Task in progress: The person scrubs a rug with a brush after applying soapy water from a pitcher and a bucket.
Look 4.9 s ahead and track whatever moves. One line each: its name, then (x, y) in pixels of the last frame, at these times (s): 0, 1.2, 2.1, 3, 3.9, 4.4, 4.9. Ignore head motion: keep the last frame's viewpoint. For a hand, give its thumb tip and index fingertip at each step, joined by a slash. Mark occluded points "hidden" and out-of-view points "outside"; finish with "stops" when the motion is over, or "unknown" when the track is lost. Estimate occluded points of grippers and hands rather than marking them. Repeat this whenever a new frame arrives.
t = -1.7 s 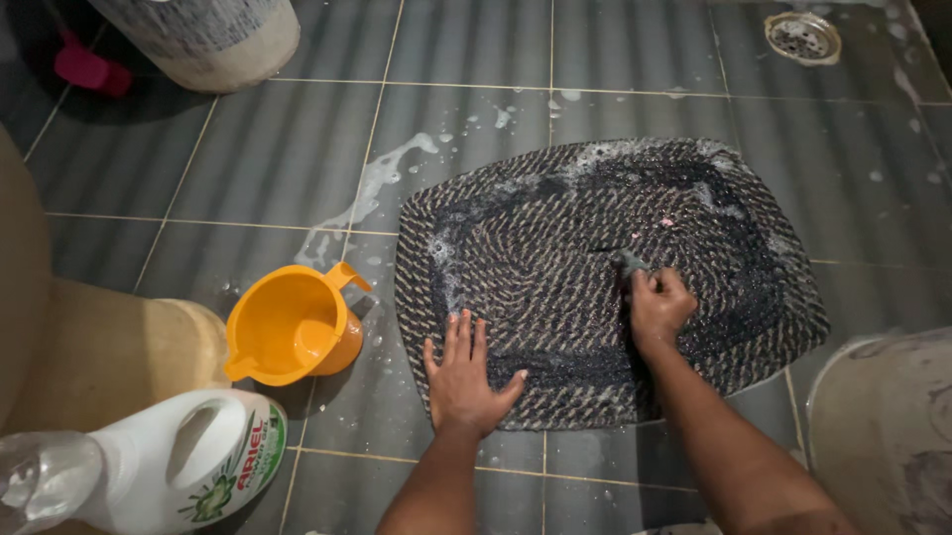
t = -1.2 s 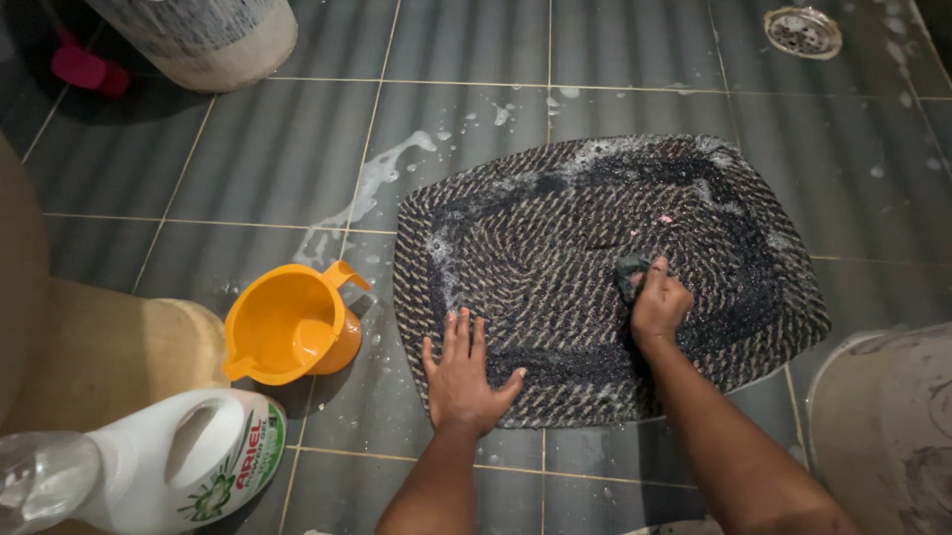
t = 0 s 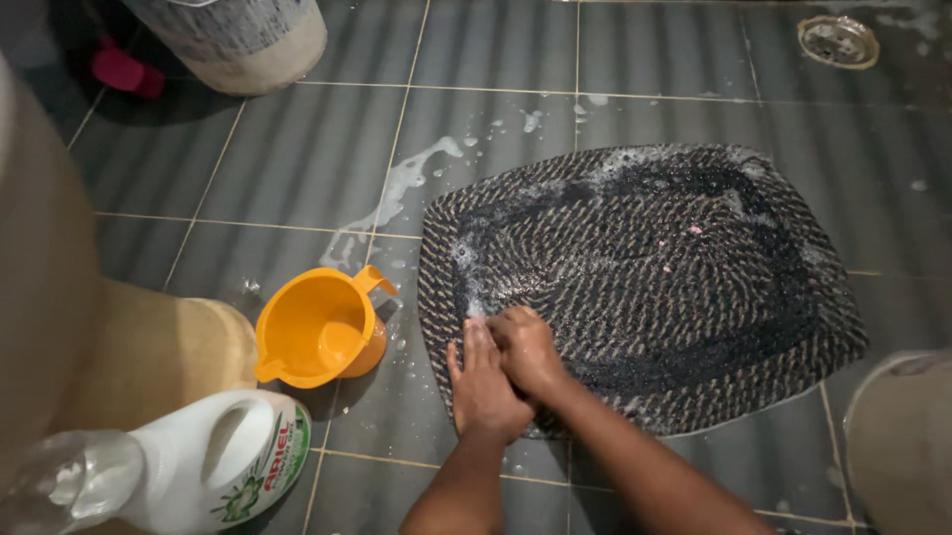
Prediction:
small grey-green scrubber: hidden (719, 248) (709, 231) (675, 210) (594, 174) (518, 226) (427, 289)
left hand: (535, 385)/(485, 324) (541, 375)/(479, 321) (535, 369)/(475, 318) stops
right hand: (514, 334)/(500, 319) (726, 277)/(725, 271) (706, 255)/(706, 257) (681, 232)/(681, 227) (618, 182)/(613, 187) (604, 165)/(606, 170) (451, 285)/(426, 277)

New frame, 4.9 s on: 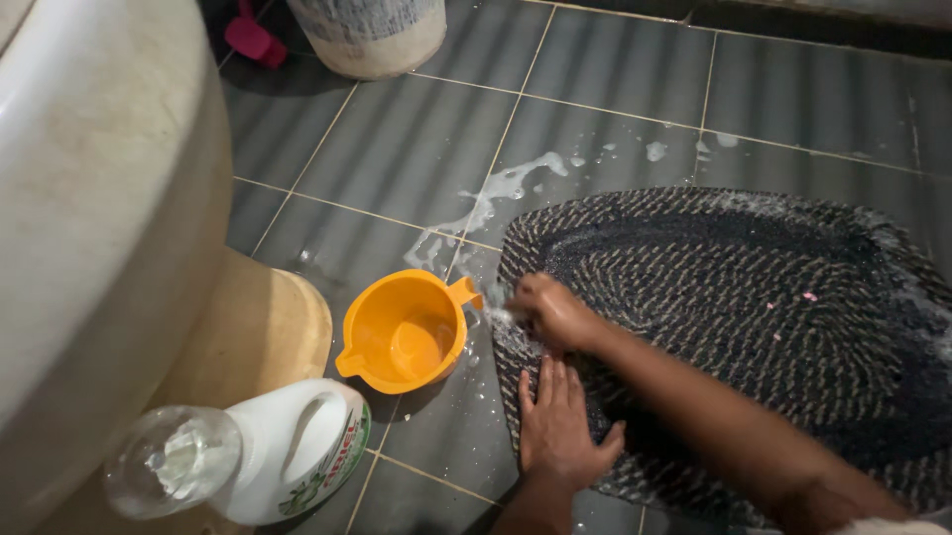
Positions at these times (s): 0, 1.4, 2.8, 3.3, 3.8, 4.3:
small grey-green scrubber: (506, 314) (508, 281) (743, 355) (609, 371) (757, 445) (700, 426)
left hand: (620, 426)/(564, 363) (623, 423)/(556, 345) (630, 418)/(555, 348) (610, 400)/(568, 349) (596, 397)/(569, 357) (594, 394)/(566, 357)
right hand: (531, 315)/(507, 301) (538, 299)/(518, 289) (787, 379)/(768, 362) (647, 398)/(626, 368) (798, 452)/(767, 434) (725, 469)/(712, 432)

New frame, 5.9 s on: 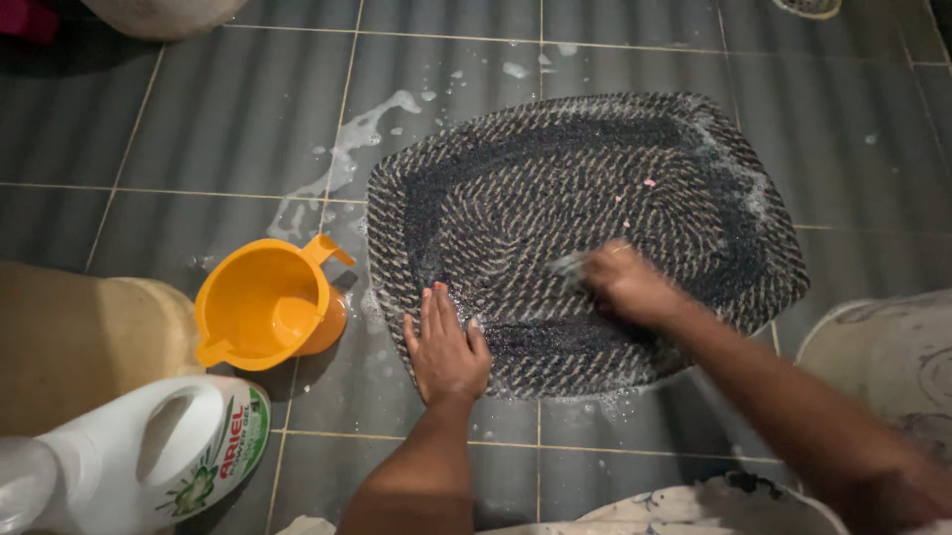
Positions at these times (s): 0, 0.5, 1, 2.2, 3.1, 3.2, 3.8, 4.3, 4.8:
small grey-green scrubber: (570, 266) (598, 205) (638, 188) (613, 126) (646, 96) (697, 104) hidden hidden (473, 133)
right hand: (597, 274)/(589, 274) (589, 233)/(592, 232) (651, 215)/(648, 210) (591, 142)/(595, 140) (642, 124)/(642, 118) (691, 140)/(697, 138) (741, 209)/(754, 215) (523, 113)/(524, 112) (491, 147)/(480, 140)

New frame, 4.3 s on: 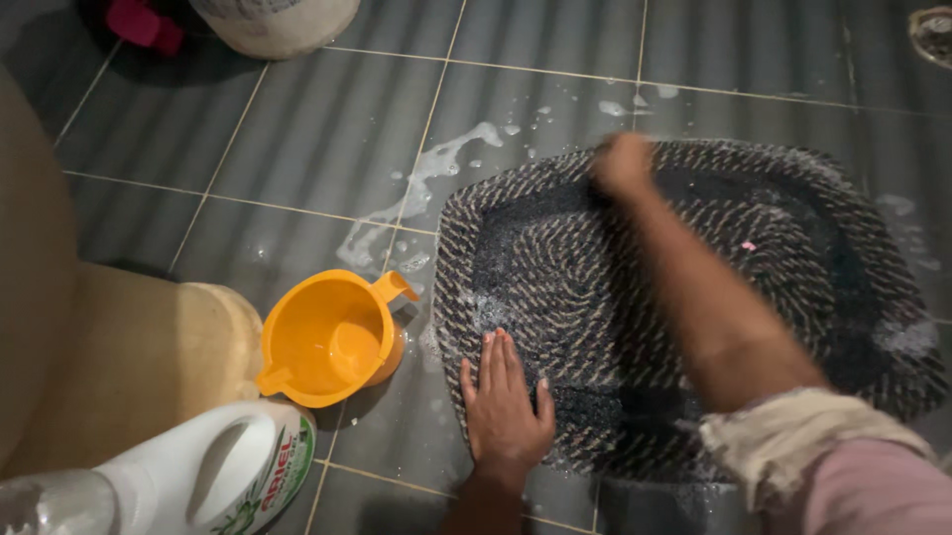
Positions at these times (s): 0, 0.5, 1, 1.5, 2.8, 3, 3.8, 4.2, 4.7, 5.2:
small grey-green scrubber: hidden (555, 177) (690, 251) (830, 327) (594, 422) (594, 422) (602, 434) (457, 351) (515, 435) (464, 214)
left hand: (542, 383)/(500, 335) (542, 386)/(501, 336) (544, 389)/(502, 339) (544, 388)/(509, 340) (569, 410)/(529, 343) (553, 424)/(519, 355) (580, 435)/(589, 421) (446, 353)/(448, 343) (490, 417)/(499, 409) (449, 217)/(455, 214)
right hand: (605, 158)/(607, 157) (569, 191)/(558, 182) (876, 260)/(893, 257) (787, 342)/(799, 340) (634, 385)/(674, 341) (625, 411)/(670, 364) (615, 423)/(660, 379) (617, 428)/(660, 383) (620, 426)/(663, 383) (623, 422)/(666, 378)

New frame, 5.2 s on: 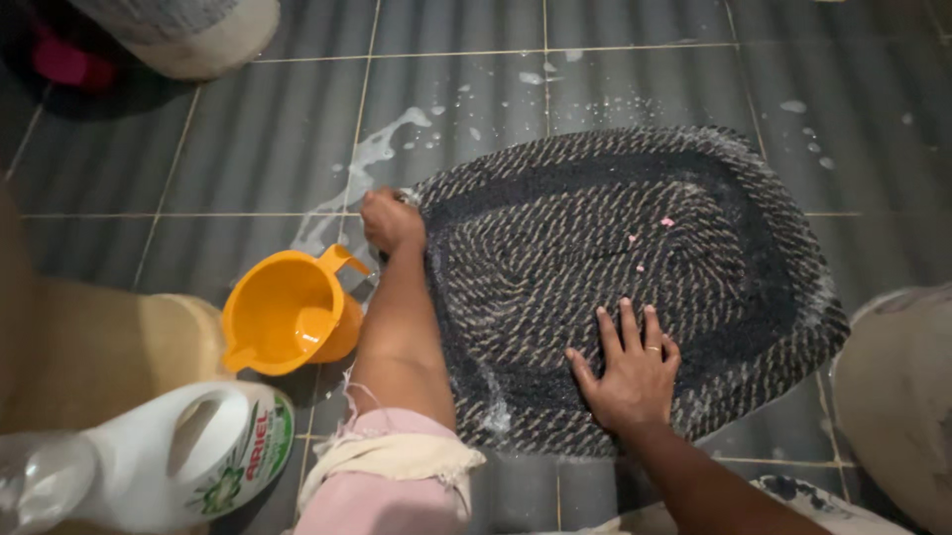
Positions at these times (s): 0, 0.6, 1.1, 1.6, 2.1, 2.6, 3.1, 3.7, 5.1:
small grey-green scrubber: (405, 198) (433, 297) (429, 314) (425, 332) (420, 349) (434, 350) (505, 379) (512, 374) (483, 386)
left hand: (395, 205)/(400, 201) (417, 300)/(421, 292) (397, 193)/(391, 194) (410, 318)/(410, 316) (407, 346)/(411, 342) (424, 346)/(425, 340) (499, 370)/(496, 357) (436, 371)/(437, 361) (431, 379)/(427, 370)
right hand: (574, 353)/(606, 307) (572, 351)/(604, 307) (571, 341)/(604, 299) (564, 341)/(598, 302) (564, 343)/(599, 304) (565, 335)/(600, 296) (567, 337)/(592, 313) (524, 366)/(524, 362) (501, 391)/(497, 386)

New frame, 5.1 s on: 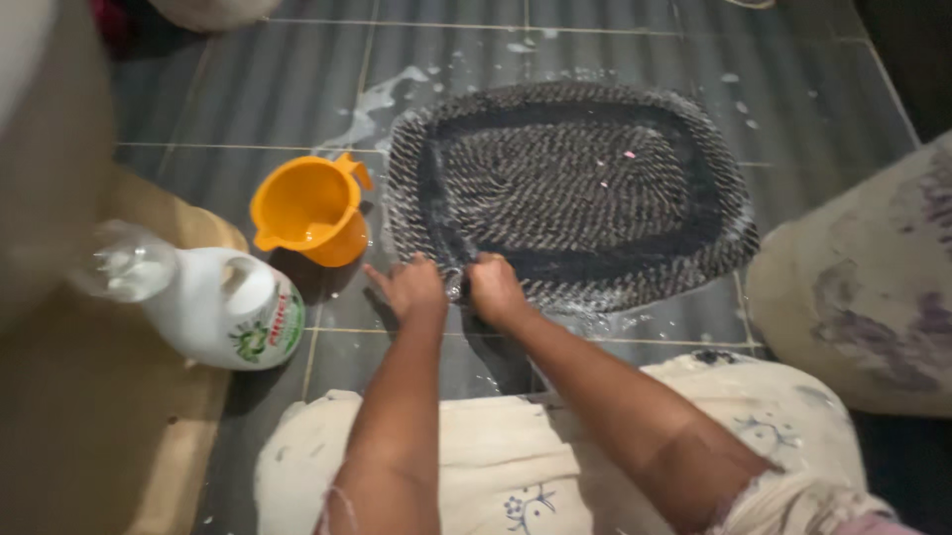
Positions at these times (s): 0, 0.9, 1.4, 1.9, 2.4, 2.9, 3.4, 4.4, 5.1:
small grey-green scrubber: (469, 267) hidden hidden (631, 259) (615, 264) (517, 267) (631, 248) (504, 269) (585, 240)
left hand: (422, 273)/(418, 270) (425, 275)/(423, 276) (433, 290)/(421, 278) (425, 298)/(416, 290) (539, 309)/(475, 247) (534, 313)/(473, 246) (538, 315)/(473, 248) (527, 318)/(471, 247) (533, 322)/(470, 249)
right hand: (480, 286)/(477, 283) (653, 274)/(652, 272) (647, 273)/(644, 269) (633, 266)/(631, 262) (627, 261)/(630, 258) (533, 276)/(529, 268) (627, 253)/(635, 256) (516, 284)/(515, 271) (592, 241)/(593, 237)

